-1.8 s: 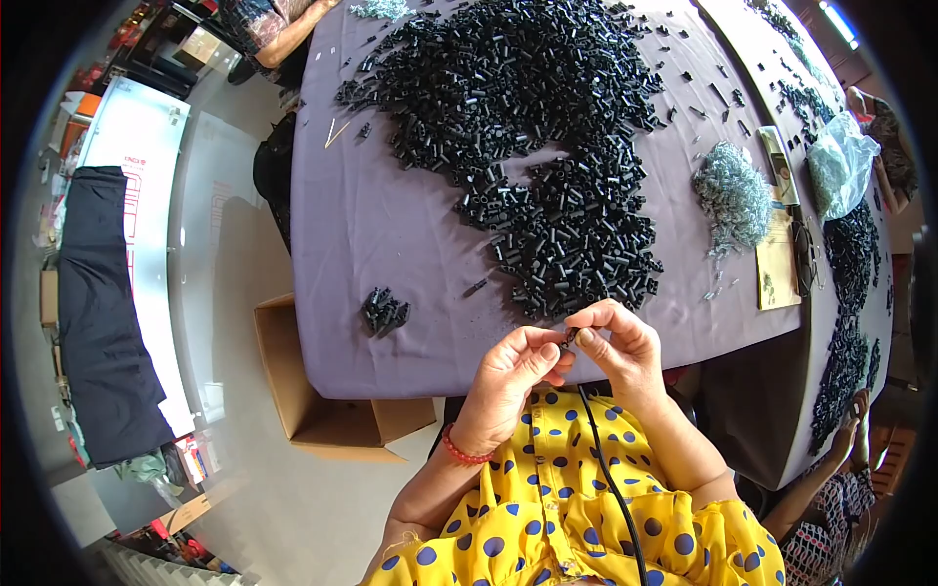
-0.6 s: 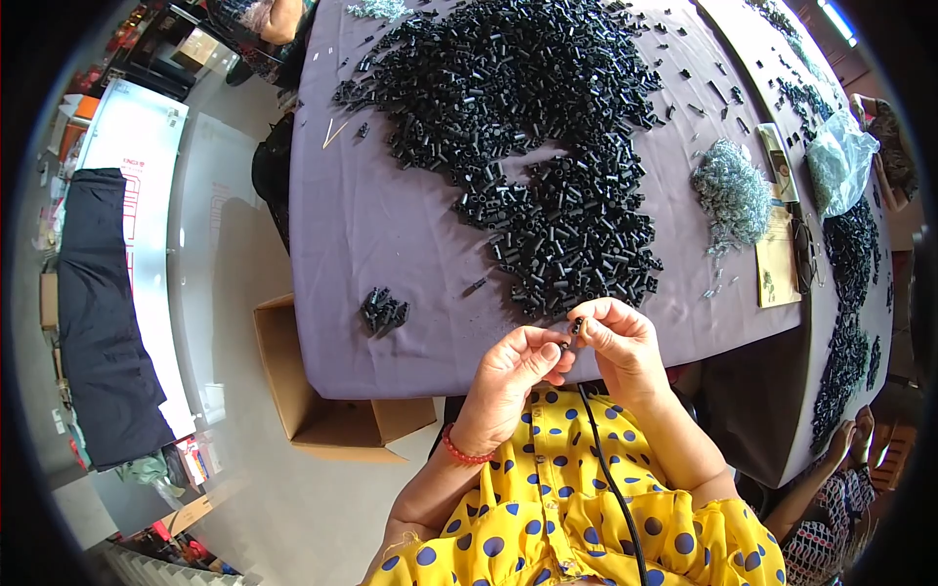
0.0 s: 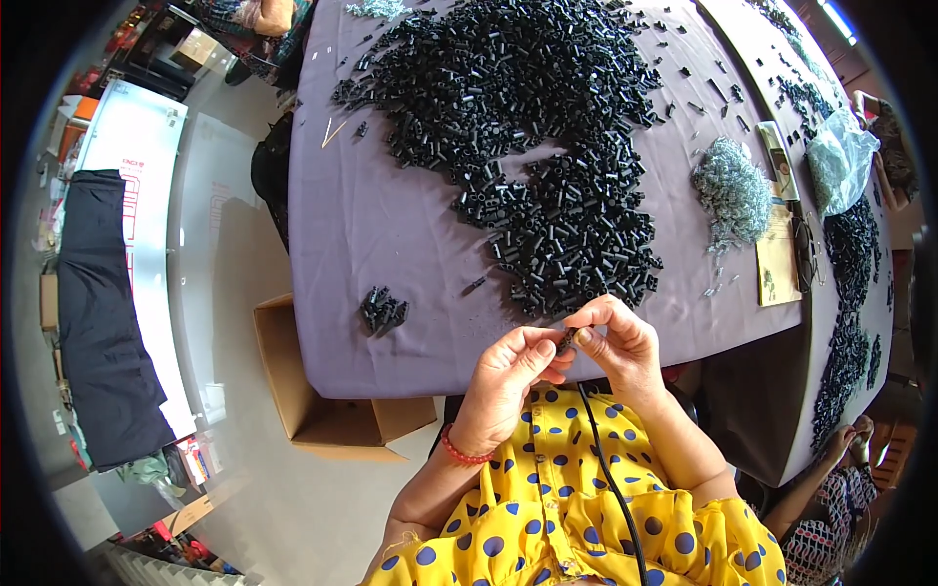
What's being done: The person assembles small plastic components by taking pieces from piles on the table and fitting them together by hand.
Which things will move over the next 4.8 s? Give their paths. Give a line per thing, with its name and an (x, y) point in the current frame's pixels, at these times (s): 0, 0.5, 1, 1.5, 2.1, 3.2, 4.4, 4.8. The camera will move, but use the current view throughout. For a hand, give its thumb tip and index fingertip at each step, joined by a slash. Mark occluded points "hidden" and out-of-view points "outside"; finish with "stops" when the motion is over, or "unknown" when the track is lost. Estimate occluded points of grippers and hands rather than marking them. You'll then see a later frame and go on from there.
left hand: (548, 342)/(560, 333) (550, 345)/(552, 325) (551, 346)/(545, 321) (549, 346)/(556, 330) (554, 345)/(551, 327) (551, 339)/(546, 319) (550, 341)/(551, 310) (551, 337)/(558, 316)
right hand: (576, 334)/(568, 324) (578, 335)/(571, 328) (575, 335)/(572, 327) (577, 336)/(576, 329) (580, 339)/(578, 330) (568, 353)/(567, 319) (552, 365)/(554, 319) (554, 364)/(559, 321)

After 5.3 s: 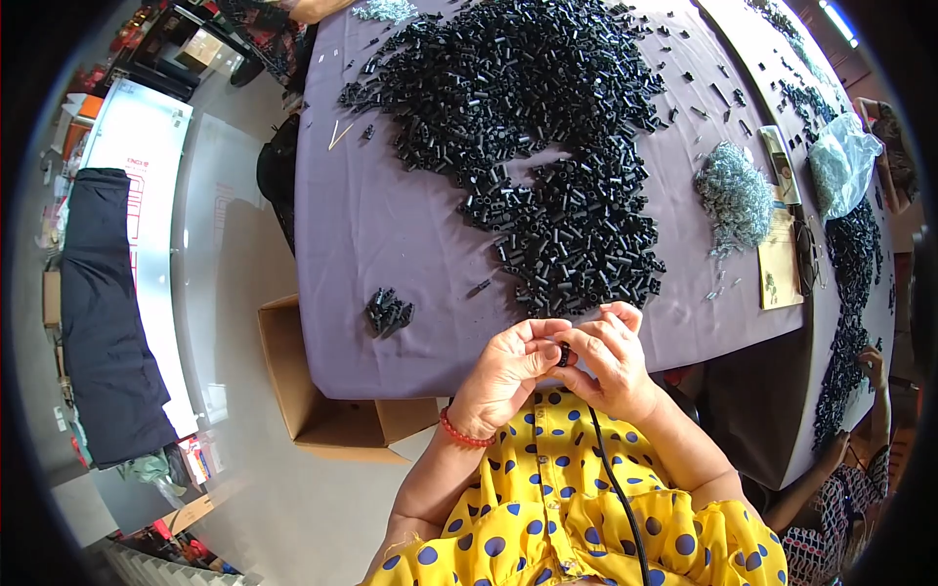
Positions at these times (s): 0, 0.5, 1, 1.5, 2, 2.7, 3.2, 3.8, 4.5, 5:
left hand: (553, 344)/(562, 321) (550, 340)/(560, 319) (551, 341)/(560, 320) (562, 345)/(570, 326) (432, 314)/(398, 297) (473, 297)/(470, 281) (527, 302)/(525, 284) (522, 265)/(521, 257) (565, 327)/(564, 317) (591, 330)/(602, 302)
right hand: (555, 373)/(559, 333) (550, 372)/(556, 324) (553, 368)/(562, 334) (558, 369)/(566, 338) (575, 350)/(563, 328) (575, 357)/(560, 350) (580, 356)/(570, 344) (588, 334)/(578, 315) (635, 347)/(631, 324) (617, 311)/(651, 266)

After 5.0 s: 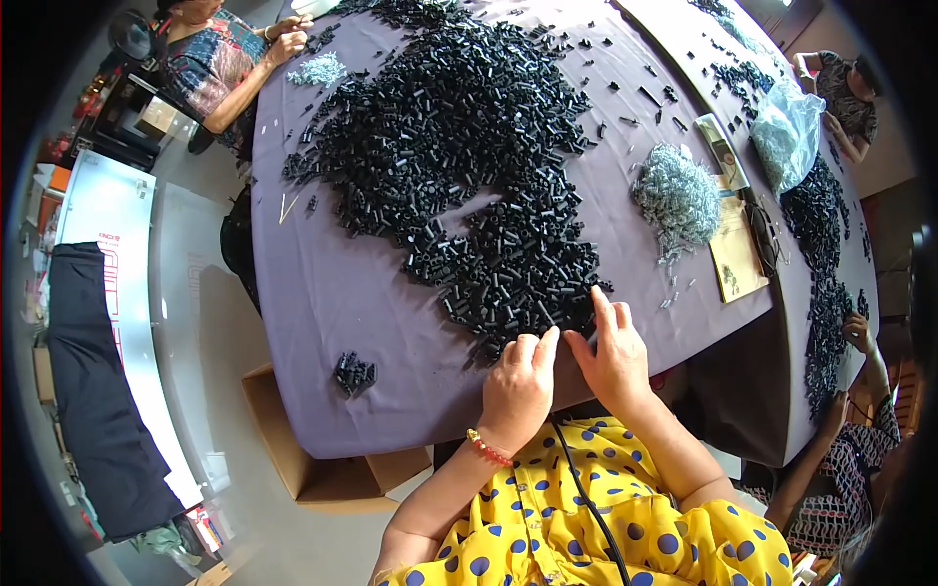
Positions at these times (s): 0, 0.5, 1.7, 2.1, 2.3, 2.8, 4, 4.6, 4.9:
small bunch of metal springs: hidden hidden hidden hidden hidden (667, 285) (651, 296) stops
left hand: (550, 360)/(555, 333) (531, 352)/(531, 327) (541, 367)/(544, 348) (542, 371)/(544, 350) (544, 372)/(546, 351) (544, 376)/(549, 355) stops
right hand: (573, 337)/(599, 287) (574, 295)/(575, 261) (668, 295)/(659, 258) (663, 300)/(655, 259) (658, 318)/(648, 280) (653, 320)/(651, 298) (656, 285)/(662, 273) (660, 279)/(658, 264) (655, 280)/(652, 272)

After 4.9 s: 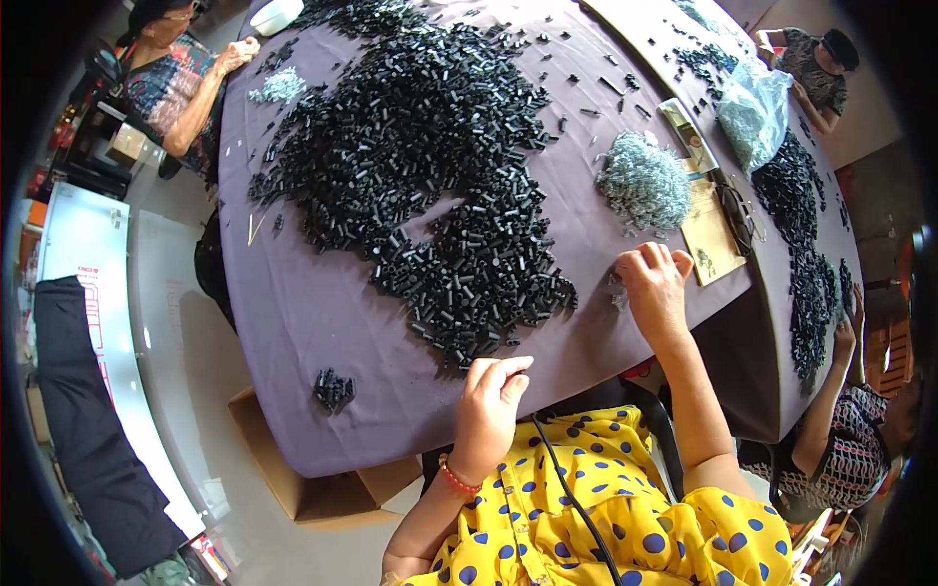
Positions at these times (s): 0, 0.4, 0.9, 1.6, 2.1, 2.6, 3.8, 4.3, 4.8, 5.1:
black plastic clip half: hidden (514, 373) (519, 369) (519, 366) (513, 379) (489, 387) (480, 382) stops
tiny metal spring: hidden (570, 312) (527, 366) (527, 363) hidden hidden hidden hidden hidden hidden
left hand: (522, 377)/(523, 359) (503, 372)/(515, 358) (509, 377)/(509, 360) (516, 376)/(510, 359) (503, 384)/(504, 374) (481, 391)/(491, 373) stops
right hand: (625, 270)/(622, 262) (575, 320)/(579, 314) (532, 370)/(532, 361) (531, 367)/(526, 352) (526, 374)/(515, 364) (531, 319)/(501, 284) (571, 352)/(546, 324) (543, 311)/(529, 288) (553, 315)/(539, 294) (545, 304)/(539, 289)

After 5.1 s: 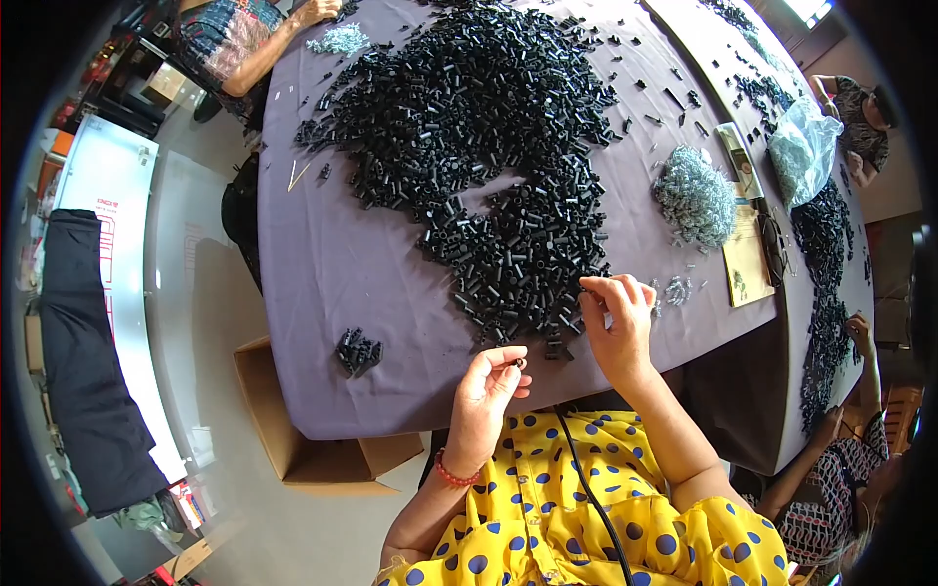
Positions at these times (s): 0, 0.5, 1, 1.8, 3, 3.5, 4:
black plastic clip half: (517, 363) (518, 363) (519, 363) (518, 362) (526, 355) (540, 363) (539, 367)
black plastic clip half: hidden hidden hidden (584, 273) (550, 339) (550, 354) (550, 358)
left hand: (515, 368)/(522, 351) (517, 366)/(523, 351) (517, 367)/(523, 352) (516, 367)/(523, 351) (519, 359)/(525, 344) (532, 371)/(530, 347) (532, 379)/(525, 350)
right hand: (589, 297)/(587, 281) (588, 325)/(574, 299) (590, 284)/(590, 277) (590, 281)/(588, 263) (562, 333)/(556, 327) (565, 350)/(560, 340) (566, 353)/(561, 345)

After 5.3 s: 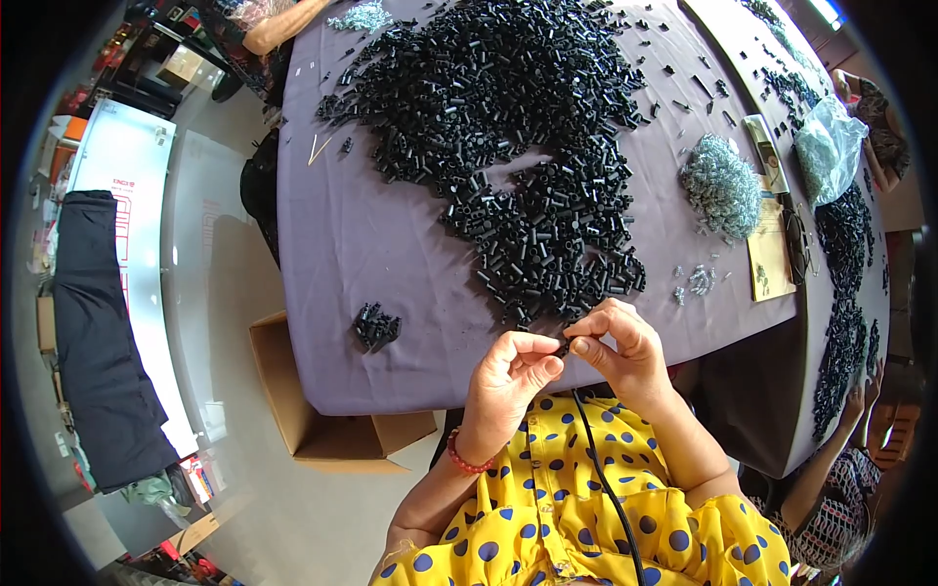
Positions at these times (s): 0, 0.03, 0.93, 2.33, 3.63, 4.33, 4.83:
left hand: (554, 362)/(551, 347) (555, 362)/(552, 347) (551, 350)/(549, 341) (546, 347)/(550, 323) (550, 361)/(555, 345) (374, 325)/(359, 313) (570, 351)/(572, 338)
right hand: (570, 347)/(573, 336) (570, 348)/(573, 337) (559, 367)/(566, 325) (551, 371)/(554, 340) (552, 388)/(553, 359) (608, 350)/(600, 338) (605, 355)/(601, 342)

